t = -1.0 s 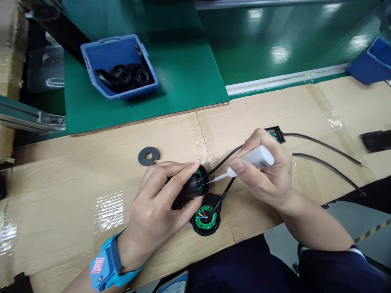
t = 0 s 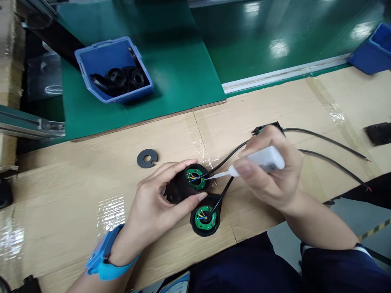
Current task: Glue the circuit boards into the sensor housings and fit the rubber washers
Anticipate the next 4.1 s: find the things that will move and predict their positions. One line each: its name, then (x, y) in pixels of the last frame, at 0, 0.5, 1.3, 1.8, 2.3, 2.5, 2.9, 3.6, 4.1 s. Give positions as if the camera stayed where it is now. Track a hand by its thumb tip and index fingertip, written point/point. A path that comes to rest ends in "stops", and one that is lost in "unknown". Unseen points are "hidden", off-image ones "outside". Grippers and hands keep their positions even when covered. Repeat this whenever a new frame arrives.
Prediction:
white glue bottle: (260, 161) (232, 148) (232, 147) (256, 101) (187, 78) (186, 82) stops
black sensor housing with cable: (191, 181) (204, 176) (204, 177) (200, 172) stops
dark slotted rubber washer: (150, 190) (150, 190) (150, 190) (150, 190) (148, 193) (151, 190) (179, 229) (177, 239) (205, 216)
left hand: (204, 191)/(198, 161) (208, 191)/(202, 159) (209, 192)/(204, 161) (160, 180)/(152, 157) (156, 205)/(152, 194) (157, 197)/(154, 193) (202, 263)/(173, 241) (179, 247)/(179, 243) (210, 233)/(209, 226)
right hand: (230, 160)/(248, 167) (204, 151)/(228, 156) (205, 150)/(226, 155) (252, 87)/(244, 100) (179, 87)/(185, 71) (197, 105)/(203, 92) (220, 198)/(224, 190) (230, 211)/(238, 208) (229, 211)/(236, 206)

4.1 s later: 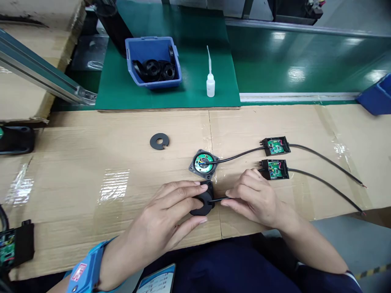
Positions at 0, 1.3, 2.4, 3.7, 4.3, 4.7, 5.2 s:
left hand: (202, 217)/(202, 211) (194, 190)/(200, 184) (188, 174)/(187, 166) (208, 178)/(203, 167) (207, 177)/(203, 168) (187, 166)/(188, 149) (162, 150)/(160, 146)
right hand: (223, 201)/(230, 199) (206, 217)/(209, 208) (208, 219)/(206, 207) (210, 213)/(211, 206) (209, 218)/(207, 206) (210, 216)/(207, 207) (211, 214)/(206, 208)

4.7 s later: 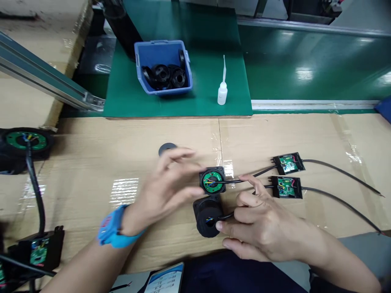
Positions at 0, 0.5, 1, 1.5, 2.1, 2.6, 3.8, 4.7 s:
dark slotted rubber washer: (167, 151) (167, 150) (217, 184) (215, 180) (212, 179) (215, 180) (212, 183) (212, 183)
left hand: (201, 185)/(201, 167) (173, 163)/(170, 157) (219, 197)/(223, 172) (218, 195)/(221, 170) (215, 171)/(225, 161) (226, 172)/(233, 156) (213, 181)/(226, 173) (211, 180)/(228, 173)
right hand: (224, 241)/(220, 228) (225, 239)/(220, 230) (225, 239)/(221, 226) (232, 240)/(226, 203) (224, 196)/(223, 189) (225, 195)/(224, 190) (224, 194)/(225, 191) (216, 238)/(228, 212)

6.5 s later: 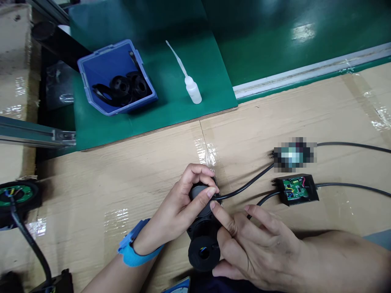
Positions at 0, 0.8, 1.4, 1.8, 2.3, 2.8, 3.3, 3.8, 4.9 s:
black sensor housing with cable: (204, 247) (204, 247) (204, 247) (204, 247) (206, 247) (202, 265) outside (202, 282) outside
black sensor housing with cable: (203, 199) (203, 198) (202, 197) (203, 196) (203, 198) (204, 203) (204, 203) (204, 203) (207, 259)
dark slotted rubber washer: (204, 253) (204, 253) (204, 253) (204, 253) (206, 250) (197, 255) (198, 291) (200, 289) outside
dark slotted rubber washer: (202, 201) (201, 200) (200, 200) (201, 198) (201, 199) (201, 202) (201, 202) (201, 202) (198, 244)
left hand: (214, 189)/(215, 177) (206, 215)/(215, 195) (205, 217)/(210, 196) (209, 215)/(215, 194) (215, 288)/(209, 245) (199, 287)/(208, 245) outside/(195, 254) (186, 260)/(169, 229) (190, 288)/(193, 246)
right hand: (215, 267)/(219, 227) (211, 274)/(221, 226) (213, 271)/(221, 226) (214, 264)/(221, 225) (218, 252)/(221, 227) (223, 247)/(220, 232) (233, 256)/(225, 267) (232, 284)/(234, 267) (249, 258)/(235, 246)

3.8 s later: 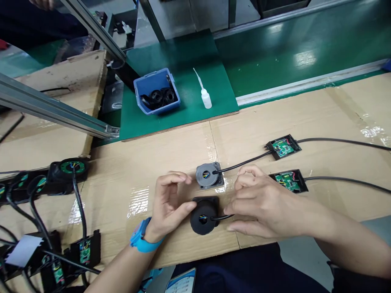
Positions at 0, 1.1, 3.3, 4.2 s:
black sensor housing with cable: (205, 216) (333, 100) stops
black sensor housing with cable: (209, 175) (209, 197) hidden hidden
dark slotted rubber washer: (206, 174) (203, 187) hidden hidden
left hand: (194, 205)/(184, 181) (197, 208)/(200, 191) (83, 260)/(84, 246) outside
right hand: (227, 222)/(229, 216) (236, 186)/(227, 180) unknown

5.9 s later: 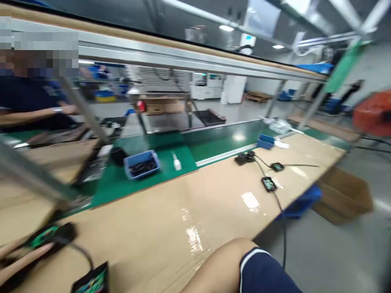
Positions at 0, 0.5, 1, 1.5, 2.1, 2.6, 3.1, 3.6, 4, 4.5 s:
white glue bottle: (177, 164) (177, 164) (177, 164) (177, 164) (177, 165) (190, 162) (203, 174) (201, 178) (201, 183) (207, 193)
black sensor housing with cable: hidden hidden (172, 234) (183, 227) (183, 227) (183, 227) (183, 227) (185, 227) (183, 233) (177, 242)
dark slotted rubber washer: hidden hidden hidden hidden hidden hidden (155, 205) (157, 217) stops

